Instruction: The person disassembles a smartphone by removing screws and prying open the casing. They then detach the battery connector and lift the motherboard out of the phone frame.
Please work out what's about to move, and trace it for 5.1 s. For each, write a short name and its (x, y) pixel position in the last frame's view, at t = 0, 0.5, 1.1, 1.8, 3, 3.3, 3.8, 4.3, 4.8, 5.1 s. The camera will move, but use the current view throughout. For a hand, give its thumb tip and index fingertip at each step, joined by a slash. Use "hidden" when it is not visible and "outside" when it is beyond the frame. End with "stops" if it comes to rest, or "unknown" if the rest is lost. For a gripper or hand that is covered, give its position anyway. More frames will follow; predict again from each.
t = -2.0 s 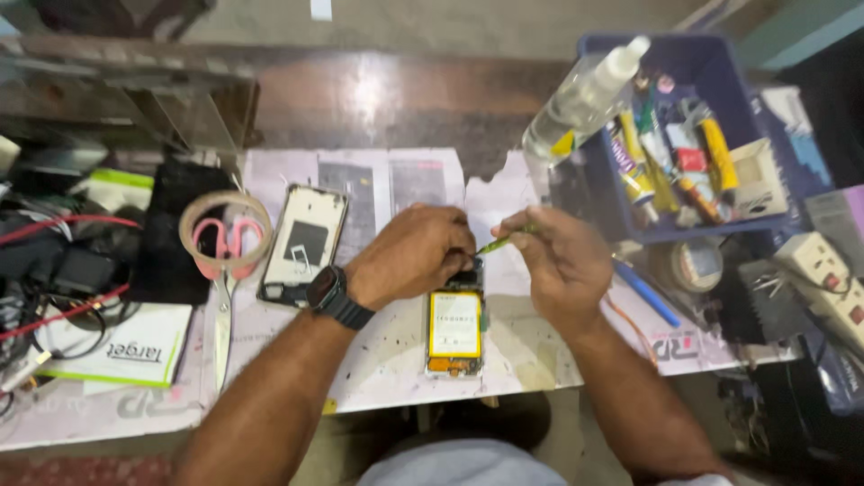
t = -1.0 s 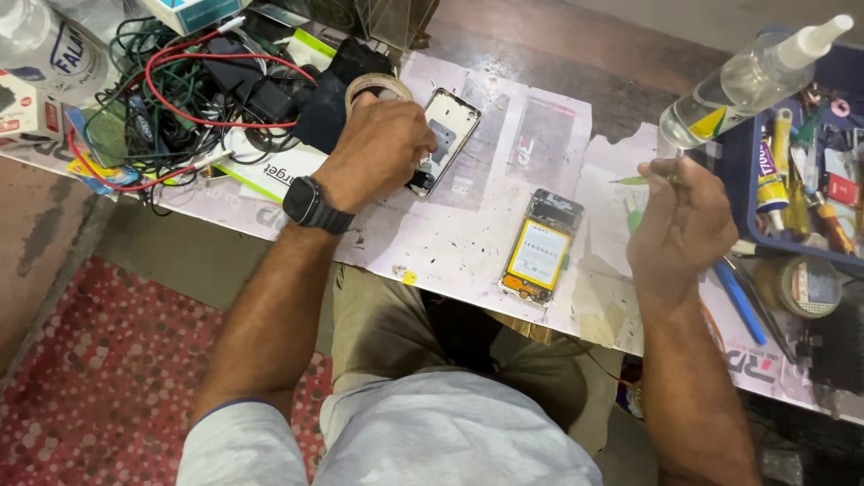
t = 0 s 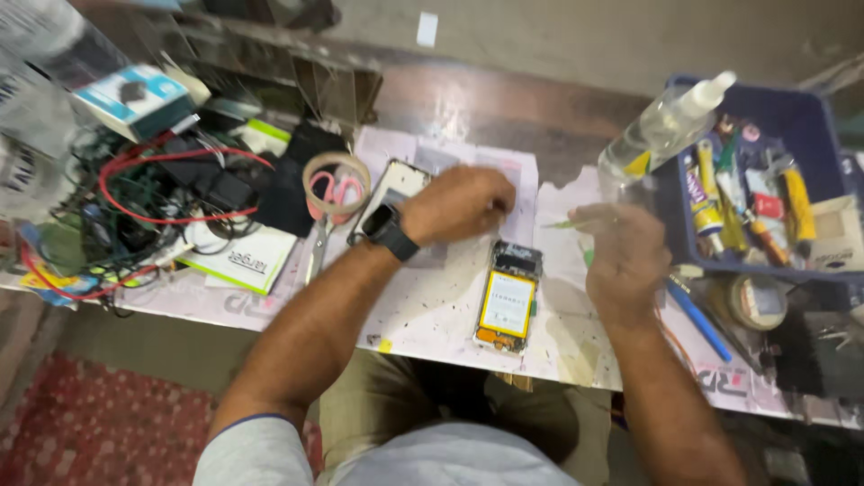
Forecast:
small yellow-green screwdriver: (581, 223) (581, 226) (615, 263) (560, 314) (598, 296) (580, 295) (566, 303) (562, 303) (570, 300) (576, 294)
left hand: (496, 216)/(506, 212) (468, 159)/(465, 148) (476, 164)/(474, 157) (494, 278)/(507, 260) (495, 276)/(515, 242) (498, 263)/(508, 253) (515, 273)/(514, 257) (515, 269)/(513, 258) (513, 260)/(505, 259) (516, 247)/(510, 250)
right hand: (598, 219)/(613, 204) (564, 232)/(592, 206) (602, 261)/(618, 252) (553, 313)/(565, 300) (592, 297)/(598, 282) (568, 295)/(582, 282) (551, 302)/(566, 293) (549, 300)/(561, 295) (555, 297)/(569, 291) (561, 293)/(581, 287)

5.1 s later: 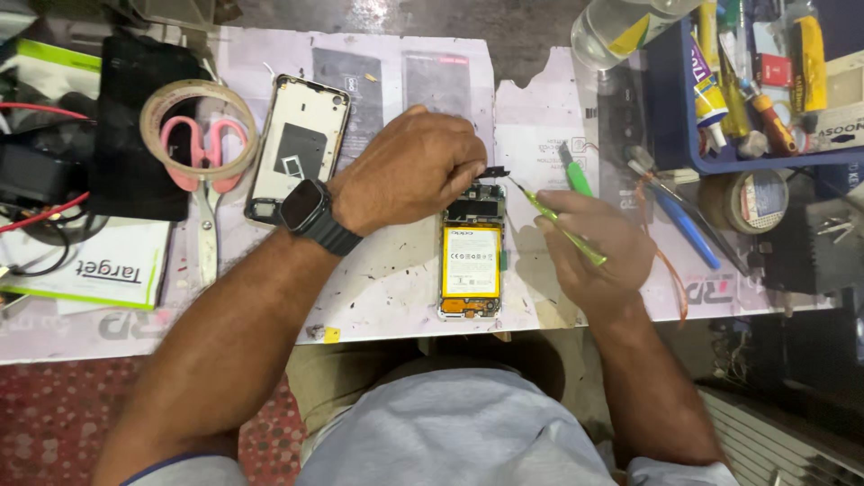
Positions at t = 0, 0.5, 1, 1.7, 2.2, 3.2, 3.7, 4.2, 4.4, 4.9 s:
opened smartphone with yellow-edged battery: (473, 251) (473, 251) (473, 251) (473, 251) (469, 240) (495, 194) (502, 206) (499, 213) stops
small yellow-green screwdriver: (559, 223) (577, 224) (579, 217) (586, 218) (532, 187) (581, 117) (595, 131) (595, 137) stops
small black motherboard cover plate: (491, 171) (466, 97) (309, 104) (305, 137) stops
left hand: (477, 168)/(470, 173) (453, 94)/(443, 114) (296, 119)/(281, 122) (288, 156)/(289, 121) (454, 327)/(450, 278) (495, 215)/(513, 185) (493, 221)/(505, 207) (484, 221)/(502, 208) stops
right hand: (540, 221)/(566, 216) (555, 216)/(588, 217) (555, 208)/(591, 212) (565, 207)/(600, 214) (516, 207)/(519, 172) (525, 156)/(542, 126) (557, 180)/(529, 144) (557, 186)/(524, 148) (557, 186)/(527, 151) (554, 186)/(525, 156)

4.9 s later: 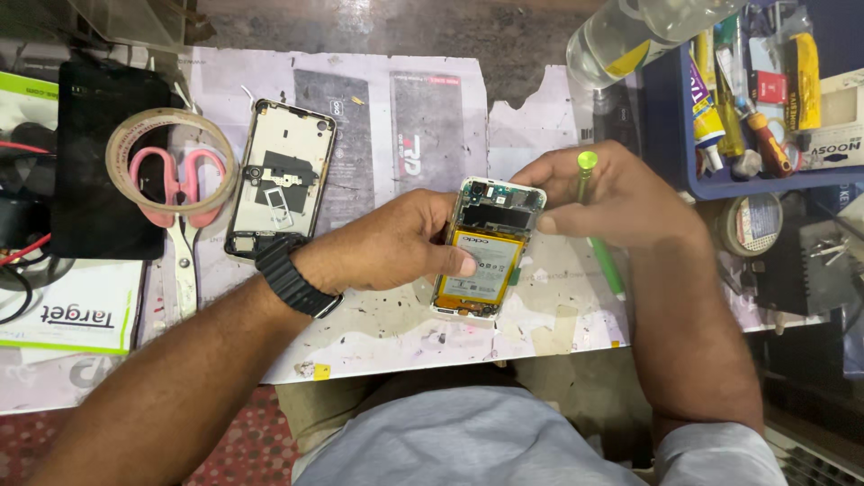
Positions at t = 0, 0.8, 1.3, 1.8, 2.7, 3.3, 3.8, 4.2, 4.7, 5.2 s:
small yellow-green screwdriver: (585, 181) (558, 182) (556, 183) (561, 179) (551, 178) (555, 172) (562, 159) (568, 161) stops
left hand: (473, 269)/(495, 251) (471, 269)/(483, 252) (469, 267)/(483, 253) (469, 268)/(489, 247) (469, 267)/(489, 245) (467, 271)/(483, 252) (462, 270)/(482, 251) (465, 274)/(480, 255) stops
right hand: (542, 228)/(512, 195) (511, 224)/(504, 202) (509, 229)/(502, 205) (520, 225)/(503, 200) (507, 219)/(502, 200) (517, 203)/(505, 198) (539, 184)/(510, 192) (547, 187)/(513, 193) (551, 195)/(511, 202) (550, 197)/(513, 202)

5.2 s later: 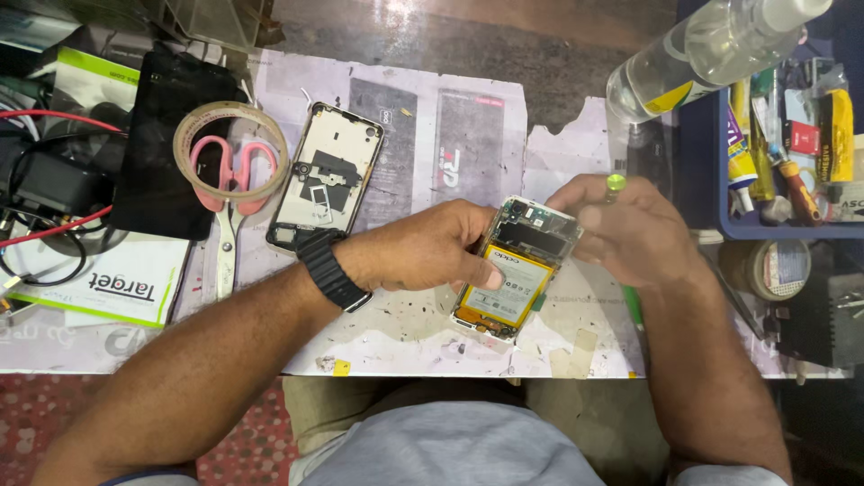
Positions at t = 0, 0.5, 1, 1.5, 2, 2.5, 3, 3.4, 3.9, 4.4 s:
opened smartphone with yellow-edged battery: (516, 270) (514, 268) (519, 269) (520, 263) (520, 263) (519, 264) (518, 264) (518, 267) (510, 229) (517, 225)
small yellow-green screwdriver: (613, 190) (615, 188) (616, 205) (617, 202) (618, 203) (620, 207) (620, 209) (622, 210) (700, 208) (606, 259)
green utility knife: (632, 297) (632, 297) (632, 297) (632, 297) (632, 297) (632, 297) (632, 297) (632, 297) (632, 297) (655, 242)
left hand: (499, 285)/(513, 272) (499, 282)/(516, 269) (501, 279)/(526, 261) (504, 280)/(524, 262) (504, 279)/(528, 260) (502, 281)/(523, 264) (497, 280)/(518, 263) (503, 284)/(523, 266) (515, 219)/(542, 226) (524, 207)/(549, 197)
right hand: (593, 217)/(554, 218) (595, 217)/(553, 214) (580, 256)/(550, 216) (573, 249)/(550, 214) (575, 250)/(550, 215) (577, 248)/(551, 216) (577, 250)/(551, 217) (578, 250)/(553, 219) (678, 214)/(665, 215) (636, 260)/(657, 223)

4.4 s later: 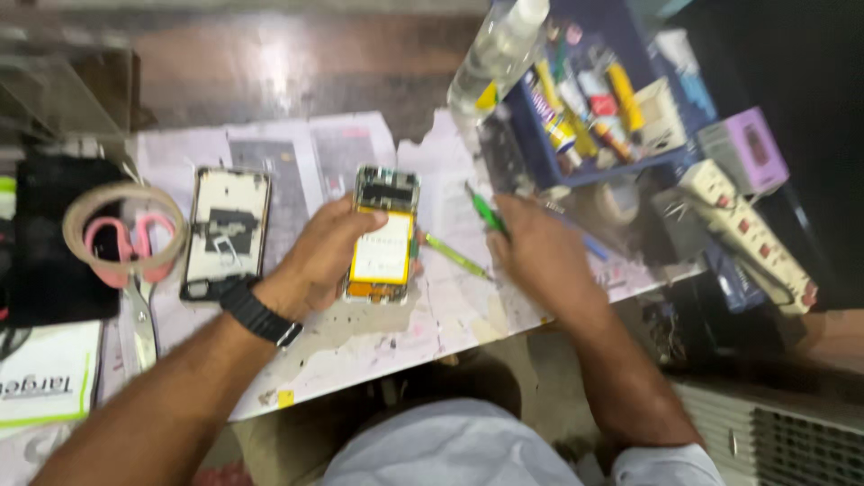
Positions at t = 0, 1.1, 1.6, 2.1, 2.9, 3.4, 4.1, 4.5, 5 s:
opened smartphone with yellow-edged battery: (382, 235) (380, 251) (379, 250) (378, 245) (383, 258) stops
green utility knife: (487, 213) (503, 174) (536, 136) (535, 146) (533, 162) (517, 192) (506, 203) (499, 206) (495, 213)
left hand: (381, 218)/(402, 205) (383, 266)/(408, 233) (376, 272)/(396, 249) (387, 261)/(403, 241) (383, 270)/(407, 241) (388, 276)/(417, 244) (391, 278)/(418, 251) stops
right hand: (494, 235)/(498, 201) (485, 197)/(467, 177) (542, 170)/(510, 156) (634, 138)/(592, 160) (488, 194)/(483, 171) (453, 220)/(450, 195) (441, 225)/(443, 203) (433, 223)/(437, 206) (435, 226)/(433, 207)

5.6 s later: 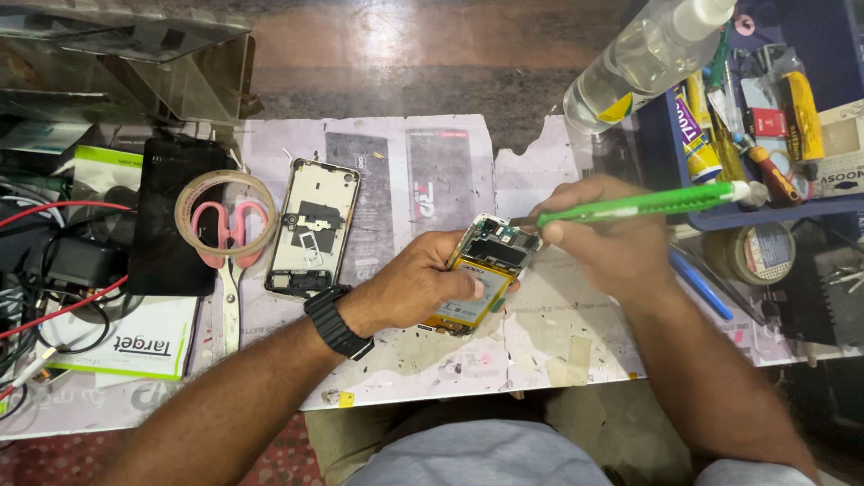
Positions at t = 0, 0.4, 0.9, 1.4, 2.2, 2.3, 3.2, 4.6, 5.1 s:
green utility knife: (635, 205) (622, 196) (615, 191) (600, 183) (600, 183) (602, 182) outside (677, 324) (627, 303)
left hand: (476, 292)/(508, 271) (477, 293)/(506, 271) (479, 290)/(507, 268) (476, 276)/(505, 259) (480, 271)/(505, 244) (475, 271)/(505, 244) (474, 267)/(508, 242) (470, 260)/(495, 235) (478, 261)/(486, 235)
right hand: (550, 229)/(554, 209) (548, 226)/(552, 204) (550, 225)/(552, 203) (551, 219)/(547, 195) (551, 218)/(547, 196) (552, 219)/(548, 197) outside (604, 298)/(581, 270) (559, 284)/(558, 266)

